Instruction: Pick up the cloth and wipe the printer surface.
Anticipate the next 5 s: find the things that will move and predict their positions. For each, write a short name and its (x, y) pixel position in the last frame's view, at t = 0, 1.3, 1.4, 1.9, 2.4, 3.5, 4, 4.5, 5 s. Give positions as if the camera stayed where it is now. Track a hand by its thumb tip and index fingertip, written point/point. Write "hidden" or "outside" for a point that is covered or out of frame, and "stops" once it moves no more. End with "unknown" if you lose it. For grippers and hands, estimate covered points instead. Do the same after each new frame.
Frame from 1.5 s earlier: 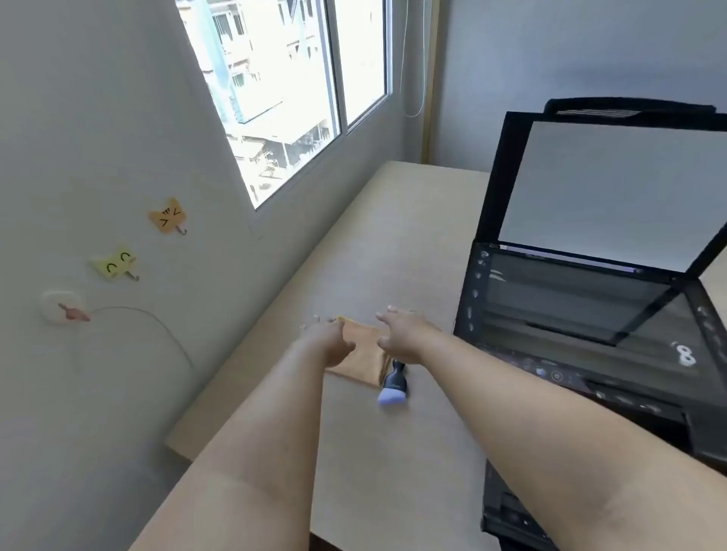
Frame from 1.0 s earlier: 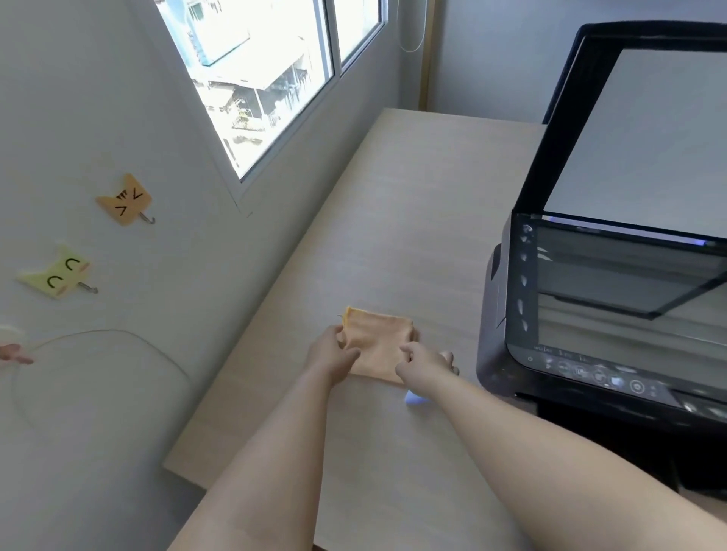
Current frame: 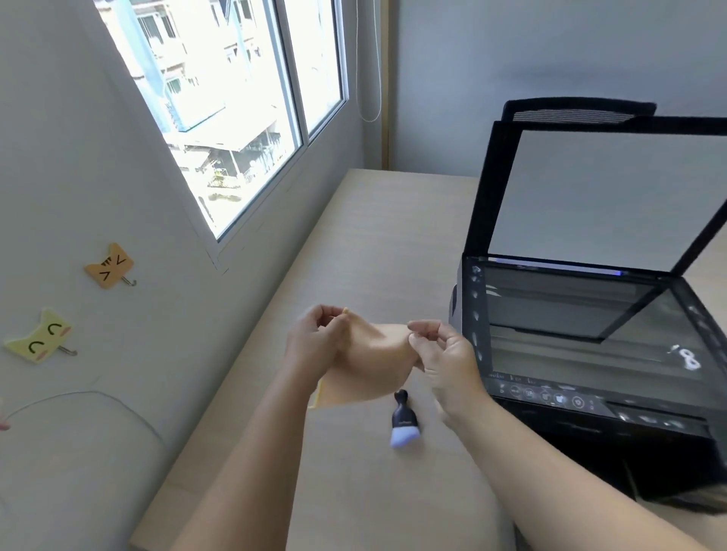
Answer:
orange cleaning cloth: (366, 361) (550, 385) (595, 394) (588, 392) (523, 389) (474, 298) (492, 280) (545, 301) (487, 317)
left hand: (344, 318)/(347, 319) (460, 341)/(466, 340) (462, 344)/(467, 339) (459, 327)/(462, 318) (451, 309)/(460, 316) (444, 289)/(457, 296) (459, 297)/(465, 295) (471, 279)/(475, 267) (441, 269)/(453, 269)
right hand: (407, 336)/(405, 329) (531, 409)/(522, 386) (582, 414)/(576, 393) (572, 406)/(568, 393) (509, 408)/(493, 385) (461, 277)/(465, 263) (464, 273)/(461, 261) (550, 275)/(535, 278) (477, 289)/(463, 287)

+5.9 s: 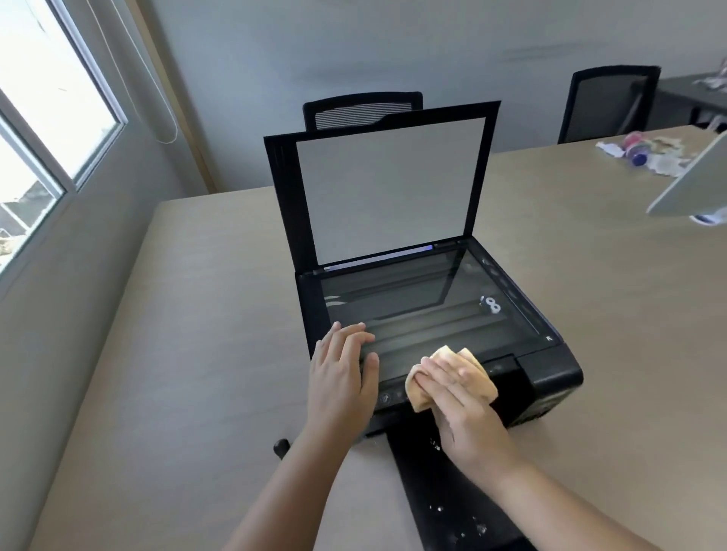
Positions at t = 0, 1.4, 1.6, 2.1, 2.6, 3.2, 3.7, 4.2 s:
orange cleaning cloth: (452, 374) (471, 374) (529, 365) (574, 360) (565, 349) (492, 271) (520, 298) (468, 263)
left hand: (368, 355)/(370, 342) (435, 397)/(425, 366) (441, 400)/(436, 364) (500, 361)/(485, 344) (501, 337)/(495, 321) (490, 324)/(464, 311) stops
right hand: (440, 402)/(420, 372) (459, 406)/(440, 394) (538, 383)/(515, 362) (535, 375)/(522, 347) (529, 351)/(510, 335) (482, 250)/(474, 257) (503, 271)/(489, 273) (472, 249)/(466, 245)

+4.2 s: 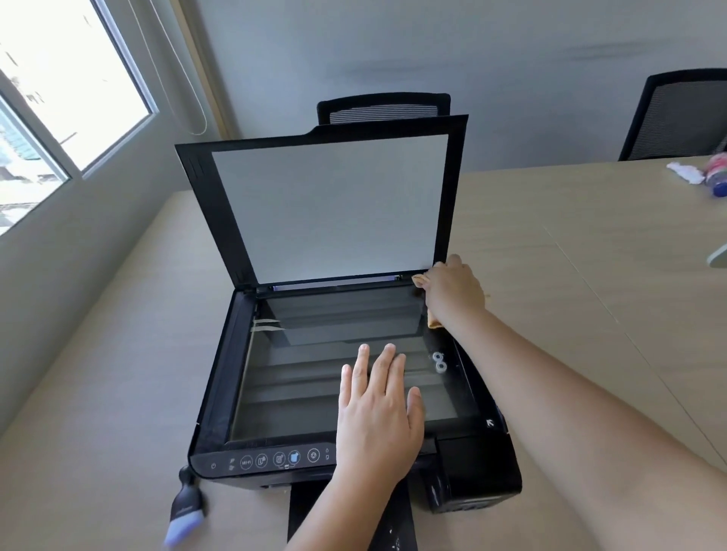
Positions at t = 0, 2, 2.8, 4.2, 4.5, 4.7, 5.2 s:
orange cleaning cloth: (432, 302) (499, 455) (429, 453) (265, 444) (246, 395) (256, 426) (370, 477)
left hand: (410, 393)/(397, 366) (359, 457)/(364, 424) (313, 533)/(316, 488) (198, 485)/(194, 423) (196, 486)/(197, 429) (191, 484)/(197, 438) (197, 432)/(213, 405)
right hand: (437, 287)/(434, 280) (496, 488)/(468, 473) (388, 487)/(371, 470) (204, 473)/(198, 461) (217, 380)/(203, 389) (212, 424)/(199, 425) (353, 484)/(351, 475)

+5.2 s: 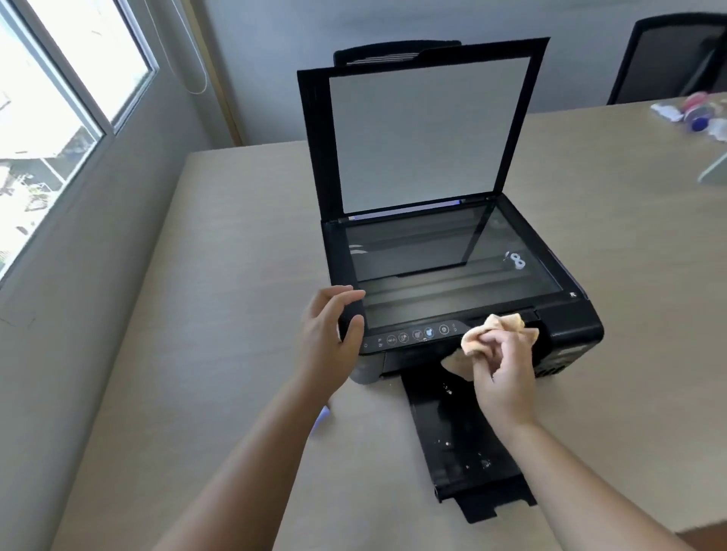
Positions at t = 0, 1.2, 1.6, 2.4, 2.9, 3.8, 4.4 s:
orange cleaning cloth: (493, 340) (483, 358) (489, 353) (490, 343) (383, 374) (496, 373) (471, 404)
left hand: (354, 317)/(362, 297) (355, 296)/(339, 275) (377, 332)/(337, 298) (392, 356)/(341, 294) (354, 328)/(338, 299) (369, 389)/(371, 385) (374, 402)/(412, 407)
right hand: (477, 349)/(477, 341) (501, 342)/(505, 338) (510, 337)/(501, 330) (532, 321)/(507, 310) (433, 339)/(381, 332) (499, 398)/(480, 386) (472, 440)/(442, 434)

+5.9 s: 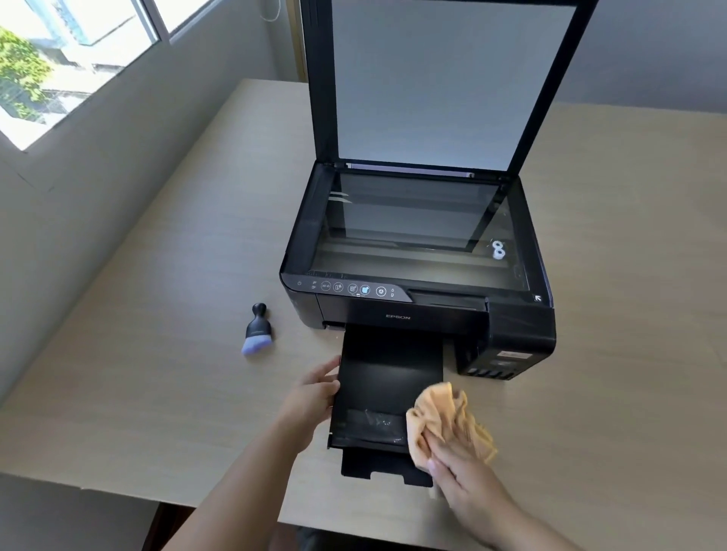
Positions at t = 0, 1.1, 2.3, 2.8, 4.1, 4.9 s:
orange cleaning cloth: (445, 423) (443, 401) (509, 347) (510, 342) (347, 347) (321, 318)
left hand: (332, 392)/(346, 363) (336, 369)/(345, 351) (340, 351)/(345, 345) (341, 360)/(349, 358) (257, 336)/(263, 328) (228, 327)/(241, 321)
right hand: (430, 454)/(421, 413) (443, 393)/(450, 370) (487, 363)/(486, 341) (484, 369)/(472, 345) (306, 381)/(308, 356) (300, 339)/(284, 319)

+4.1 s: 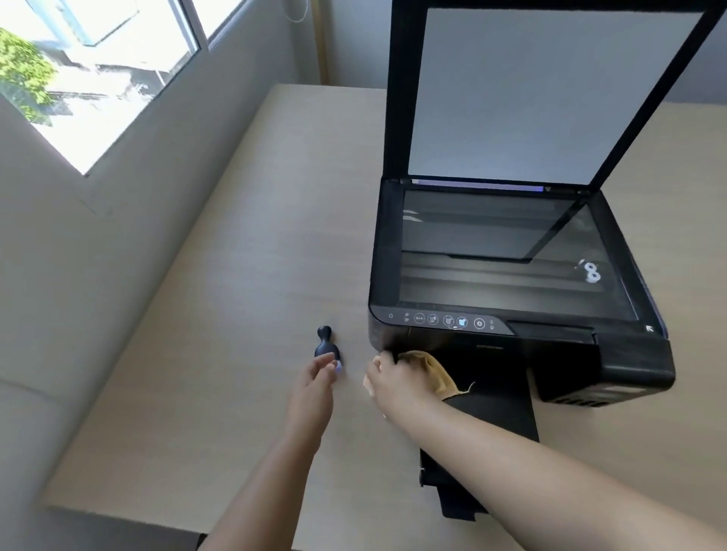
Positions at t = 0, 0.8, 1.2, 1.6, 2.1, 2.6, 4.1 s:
orange cleaning cloth: (423, 374) (394, 343) (405, 314) (416, 339) (465, 342) (422, 339) (443, 405)
left hand: (336, 366)/(339, 357) (309, 359)/(318, 351) (323, 351)/(334, 345) (343, 316)/(353, 305) (370, 287)/(374, 266) (371, 285)/(376, 265) (352, 312)/(365, 309)
right hand: (383, 410)/(382, 383) (374, 366)/(353, 344) (361, 329)/(385, 317) (391, 354)/(393, 347) (462, 362)/(429, 349) (420, 356)/(393, 355) (443, 435)/(420, 412)

